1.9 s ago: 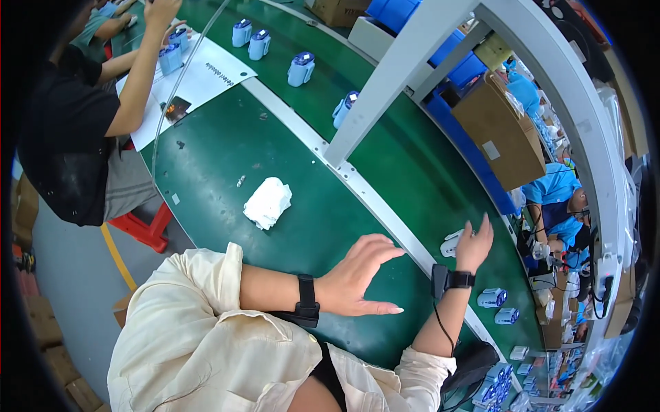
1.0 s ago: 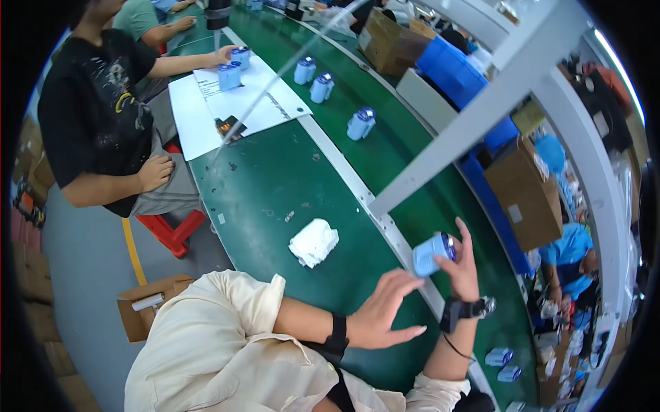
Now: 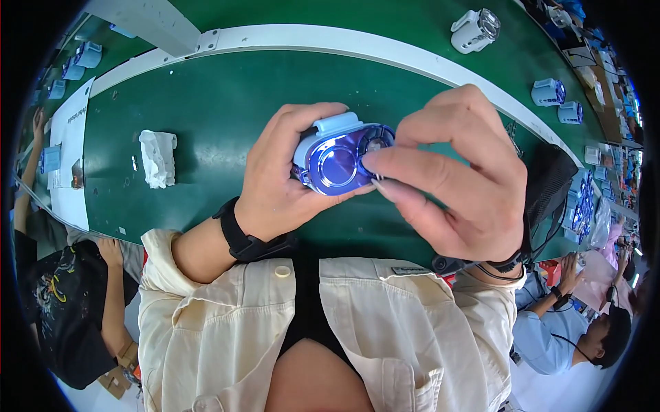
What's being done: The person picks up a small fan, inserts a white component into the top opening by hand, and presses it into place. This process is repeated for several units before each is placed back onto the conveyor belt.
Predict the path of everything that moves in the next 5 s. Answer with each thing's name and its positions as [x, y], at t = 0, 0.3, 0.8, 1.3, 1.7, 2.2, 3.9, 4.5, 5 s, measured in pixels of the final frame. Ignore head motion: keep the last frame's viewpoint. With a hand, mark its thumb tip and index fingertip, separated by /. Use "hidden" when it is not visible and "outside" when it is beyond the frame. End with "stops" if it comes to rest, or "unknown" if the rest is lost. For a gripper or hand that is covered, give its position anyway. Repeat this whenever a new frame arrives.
small blue fan: [340, 157] [337, 148] [342, 155] [326, 142] [320, 142] [315, 152] [337, 186] [327, 171] [327, 159]
left hand: [365, 184]/[342, 109] [361, 169]/[329, 99] [359, 168]/[332, 100] [353, 161]/[316, 92] [341, 152]/[309, 91] [337, 157]/[300, 91] [367, 193]/[347, 121] [365, 195]/[330, 115] [363, 188]/[331, 103]
right hand: [396, 180]/[382, 155] [390, 163]/[391, 130] [381, 154]/[384, 145] [367, 131]/[369, 111] [360, 136]/[362, 107] [348, 151]/[342, 115] [344, 174]/[289, 124] [334, 146]/[291, 103] [329, 131]/[291, 98]

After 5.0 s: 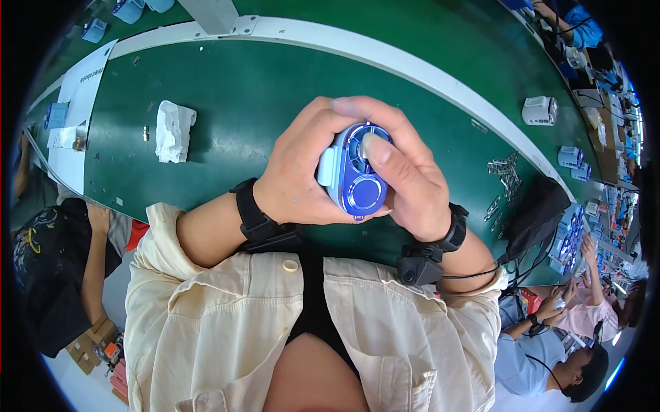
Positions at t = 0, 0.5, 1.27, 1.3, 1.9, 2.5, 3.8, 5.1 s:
small blue fan: [357, 171] [458, 43] [509, 94] stops
small blue fan: hidden outside outside [271, 1] [383, 179] [365, 140] [409, 180] [337, 174]
left hand: [379, 202]/[371, 119] [389, 194]/[347, 85] [362, 135]/[281, 59] [353, 127]/[262, 57] [372, 210]/[379, 131] [353, 153]/[336, 98] [366, 169]/[342, 117] [374, 191]/[357, 123]
right hand: [371, 148]/[333, 106] [486, 33]/[484, 21] outside [313, 9]/outside [409, 187]/[405, 149] [387, 130]/[398, 135] [400, 174]/[357, 132] [352, 171]/[328, 109]

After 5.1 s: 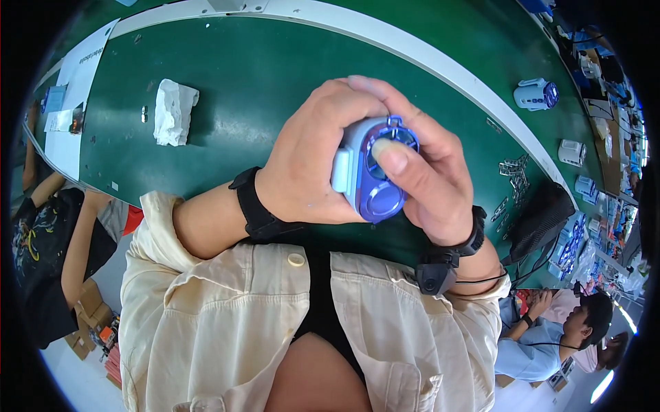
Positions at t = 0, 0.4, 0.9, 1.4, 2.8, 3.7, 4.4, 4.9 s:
small blue fan: [375, 168] [372, 165] [378, 166] [377, 161] [472, 27] [529, 66] stops
small blue fan: outside outside outside outside outside [381, 121] [361, 139] [354, 123]
left hand: [393, 188]/[387, 111] [393, 181]/[381, 101] [395, 180]/[389, 107] [394, 183]/[386, 105] [405, 168]/[360, 56] [391, 180]/[383, 28] [389, 177]/[366, 52] [385, 154]/[359, 37]
right hand: [377, 165]/[353, 92] [374, 168]/[357, 82] [377, 164]/[367, 87] [383, 153]/[362, 83] [494, 20]/[486, 13] [418, 180]/[335, 19] [414, 140]/[419, 123] [415, 121]/[421, 91]

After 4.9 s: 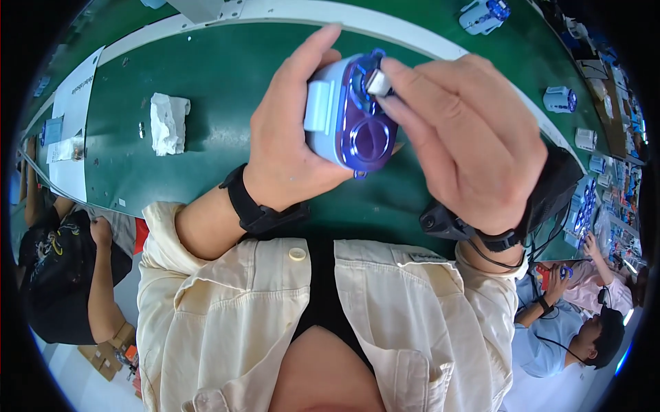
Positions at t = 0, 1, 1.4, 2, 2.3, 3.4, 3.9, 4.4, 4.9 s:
small blue fan: [353, 113] [341, 121] [363, 112] [322, 106] [306, 96] [330, 102] [393, 10] [360, 36] [404, 8]
left hand: [381, 137]/[334, 25] [389, 148]/[324, 63] [380, 148]/[344, 33] [328, 114]/[276, 36] [318, 106]/[265, 33] [361, 117]/[325, 30] [375, 142]/[308, 22] unknown
right hand: [402, 99]/[401, 66] [376, 119]/[368, 83] [418, 78]/[396, 34] [314, 82]/[283, 73] [301, 66]/[281, 54] [341, 78]/[304, 43] outside outside outside

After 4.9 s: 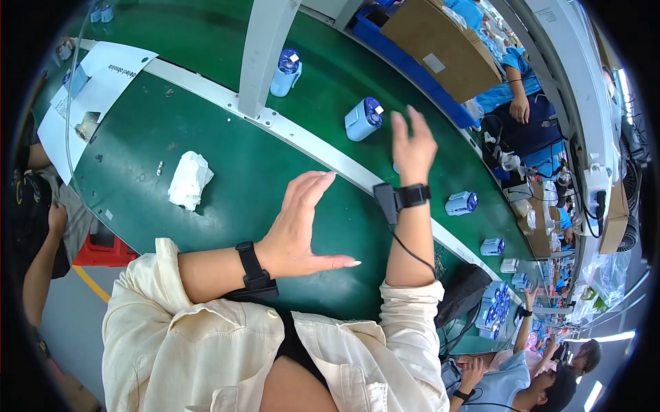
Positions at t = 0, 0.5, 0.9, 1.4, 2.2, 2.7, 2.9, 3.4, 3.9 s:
small blue fan: [390, 188] [420, 177] stops
small blue fan: [364, 118] [345, 243] [342, 246] [337, 233] [338, 239] [338, 229] [332, 228] stops
left hand: [350, 261]/[333, 173] [347, 271]/[341, 172] [345, 273]/[351, 187] [334, 248]/[332, 169] [346, 250]/[349, 173] [345, 251]/[339, 170] [335, 240]/[326, 168] [330, 229]/[329, 171] [334, 231]/[334, 172]
right hand: [396, 118]/[412, 109] [359, 268]/[332, 202] [366, 252]/[365, 228] [353, 222]/[358, 221] [369, 209]/[344, 201] [364, 212]/[359, 193] [353, 221]/[358, 212] [347, 221]/[355, 212] [346, 236]/[355, 217]

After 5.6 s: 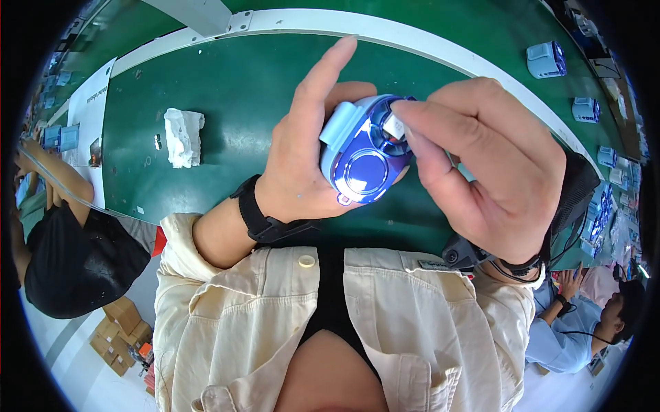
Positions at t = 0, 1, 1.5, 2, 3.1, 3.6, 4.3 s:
small blue fan: [365, 149] [364, 140] [353, 132] [365, 142] [367, 140] [366, 145] [366, 138]
left hand: [397, 162]/[346, 41] [397, 159]/[345, 39] [384, 150]/[313, 34] [388, 152]/[334, 35] [391, 156]/[329, 33] [400, 154]/[334, 37] [398, 158]/[338, 35]
right hand: [433, 127]/[415, 107] [409, 137]/[408, 108] [395, 102]/[361, 52] [377, 114]/[329, 78] [402, 105]/[338, 70] [385, 132]/[330, 83] [382, 103]/[337, 77]

